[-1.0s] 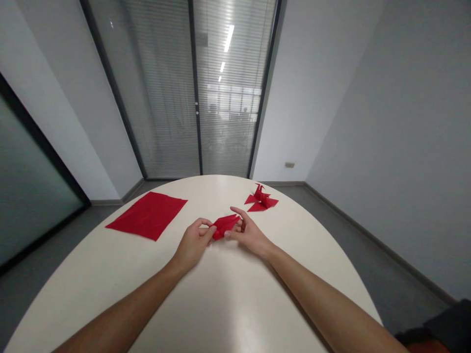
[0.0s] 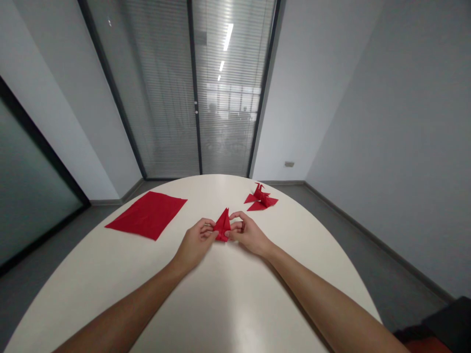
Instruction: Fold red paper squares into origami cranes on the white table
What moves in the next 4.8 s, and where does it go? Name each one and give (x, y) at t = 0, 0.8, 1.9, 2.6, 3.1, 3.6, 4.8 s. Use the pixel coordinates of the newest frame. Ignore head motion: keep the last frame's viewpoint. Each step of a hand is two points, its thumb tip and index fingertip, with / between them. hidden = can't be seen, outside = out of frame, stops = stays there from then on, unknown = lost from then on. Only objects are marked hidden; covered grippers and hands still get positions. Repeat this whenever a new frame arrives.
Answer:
right hand: (226, 236)/(230, 221) (227, 232)/(228, 235) (226, 233)/(226, 219) (227, 230)/(225, 226) (224, 230)/(225, 227) (222, 237)/(223, 225) (225, 229)/(225, 220)

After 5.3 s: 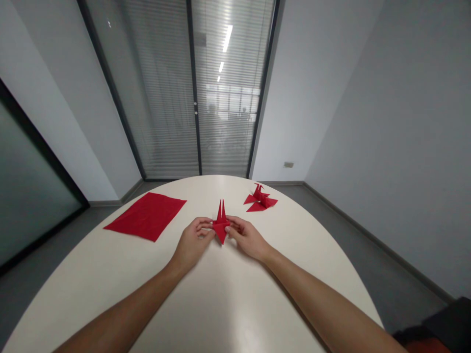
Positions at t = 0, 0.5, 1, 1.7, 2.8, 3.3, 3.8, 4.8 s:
red origami crane: (222, 227) (226, 242) (220, 236) (219, 229) (220, 231) (221, 232) (220, 233) (221, 227)
left hand: (216, 230)/(212, 222) (216, 230)/(212, 224) (222, 238)/(215, 225) (218, 234)/(216, 233) stops
right hand: (225, 228)/(221, 217) (225, 228)/(223, 218) (226, 228)/(229, 226) (232, 222)/(230, 212) (229, 224)/(231, 220) (230, 222)/(231, 220) (229, 225)/(226, 222) (224, 239)/(226, 219)

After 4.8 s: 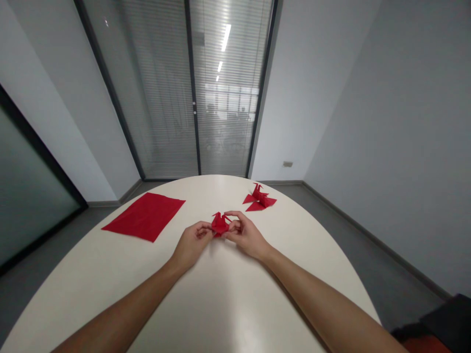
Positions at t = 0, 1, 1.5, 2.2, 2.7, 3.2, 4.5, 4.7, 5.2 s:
red origami crane: (219, 225) (217, 224) (218, 224) (215, 227) (220, 231) (259, 213) (270, 207) (272, 207) (269, 205)
red paper sheet: (146, 216) (146, 216) (146, 216) (146, 216) (146, 216) (146, 216) (145, 213) (148, 214) (196, 239)
left hand: (216, 231)/(216, 229) (217, 234)/(217, 230) (220, 233)/(216, 230) (207, 231)/(207, 230) (211, 235)/(212, 233) (210, 237)/(212, 238) (191, 224)/(183, 210) (191, 223)/(182, 212) (227, 253)/(229, 251)
right hand: (222, 236)/(224, 217) (221, 232)/(227, 220) (221, 232)/(226, 218) (222, 228)/(223, 220) (225, 224)/(223, 228) (271, 206)/(268, 202) (279, 203)/(277, 200) (283, 196)/(282, 195) (228, 228)/(223, 216)

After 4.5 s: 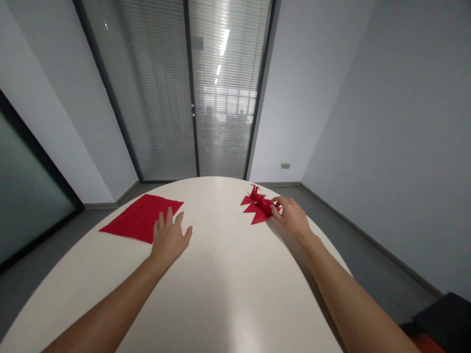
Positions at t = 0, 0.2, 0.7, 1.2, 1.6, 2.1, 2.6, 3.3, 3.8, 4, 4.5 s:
red paper sheet: (144, 217) (147, 217) (191, 240) (199, 246) (206, 250) (211, 244) (207, 243) (208, 239) stops
left hand: (188, 226)/(181, 213) (188, 226)/(180, 215) (223, 254)/(225, 253) (209, 242)/(210, 227) (207, 240)/(206, 233) (208, 236)/(207, 222) (203, 235)/(204, 221) (208, 236)/(211, 223) (208, 249)/(209, 229) (211, 264)/(213, 233) (209, 258)/(211, 229)
right hand: (273, 206)/(272, 202) (277, 200)/(277, 198) (224, 231)/(219, 218) (214, 249)/(212, 228) (222, 248)/(214, 229) (214, 252)/(216, 224) (213, 257)/(216, 224) (211, 264)/(211, 228) (214, 260)/(215, 225) (215, 259)/(216, 224) (218, 274)/(210, 233)

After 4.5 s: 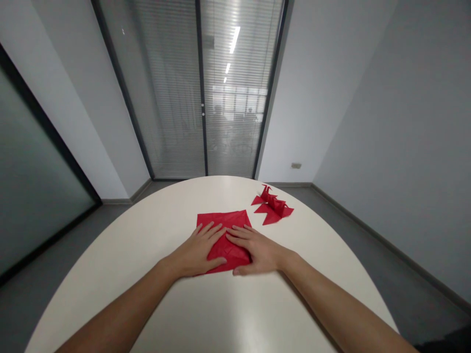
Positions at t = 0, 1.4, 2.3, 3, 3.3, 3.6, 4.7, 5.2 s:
red paper sheet: (224, 241) (222, 232) (225, 232) (232, 233) (230, 236) (230, 235) (230, 228) (228, 218)
left hand: (226, 261)/(227, 230) (206, 252)/(215, 242) (200, 226)/(193, 210) (232, 253)/(235, 230) (226, 248)/(226, 227) (229, 248)/(226, 225) (218, 236)/(225, 228) (217, 225)/(222, 215)
right hand: (235, 279)/(226, 235) (244, 233)/(248, 243) (246, 228)/(250, 207) (231, 248)/(228, 223) (230, 251)/(232, 226) (231, 251)/(232, 226) (246, 234)/(236, 224) (241, 231)/(232, 217)

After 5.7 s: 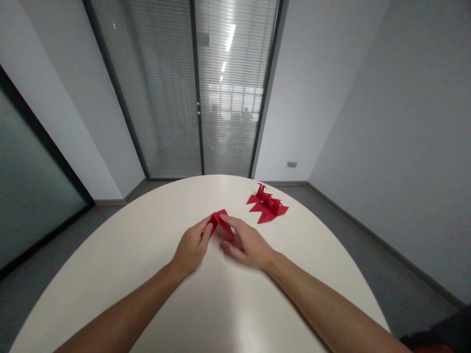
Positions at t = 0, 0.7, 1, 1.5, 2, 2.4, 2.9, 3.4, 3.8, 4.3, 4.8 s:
red paper sheet: (220, 220) (224, 228) (221, 232) (219, 232) (223, 231) (222, 229) (220, 225) (220, 216) (221, 231) (219, 234) (218, 233)
left hand: (213, 223)/(220, 217) (214, 232)/(224, 225) (209, 242)/(225, 233) (219, 246)/(225, 231) (216, 242)/(219, 235) (218, 242)/(218, 240) (215, 230)/(218, 228) (203, 226)/(208, 225) (215, 237)/(218, 226) (218, 248)/(219, 239) (213, 242)/(219, 232)
right hand: (228, 244)/(220, 217) (234, 229)/(228, 222) (236, 240)/(227, 239) (233, 242)/(219, 238) (226, 250)/(224, 225) (233, 240)/(226, 231) (232, 238)/(227, 216) (243, 227)/(230, 216) (231, 243)/(222, 239) (235, 240)/(226, 227) (239, 232)/(233, 214)

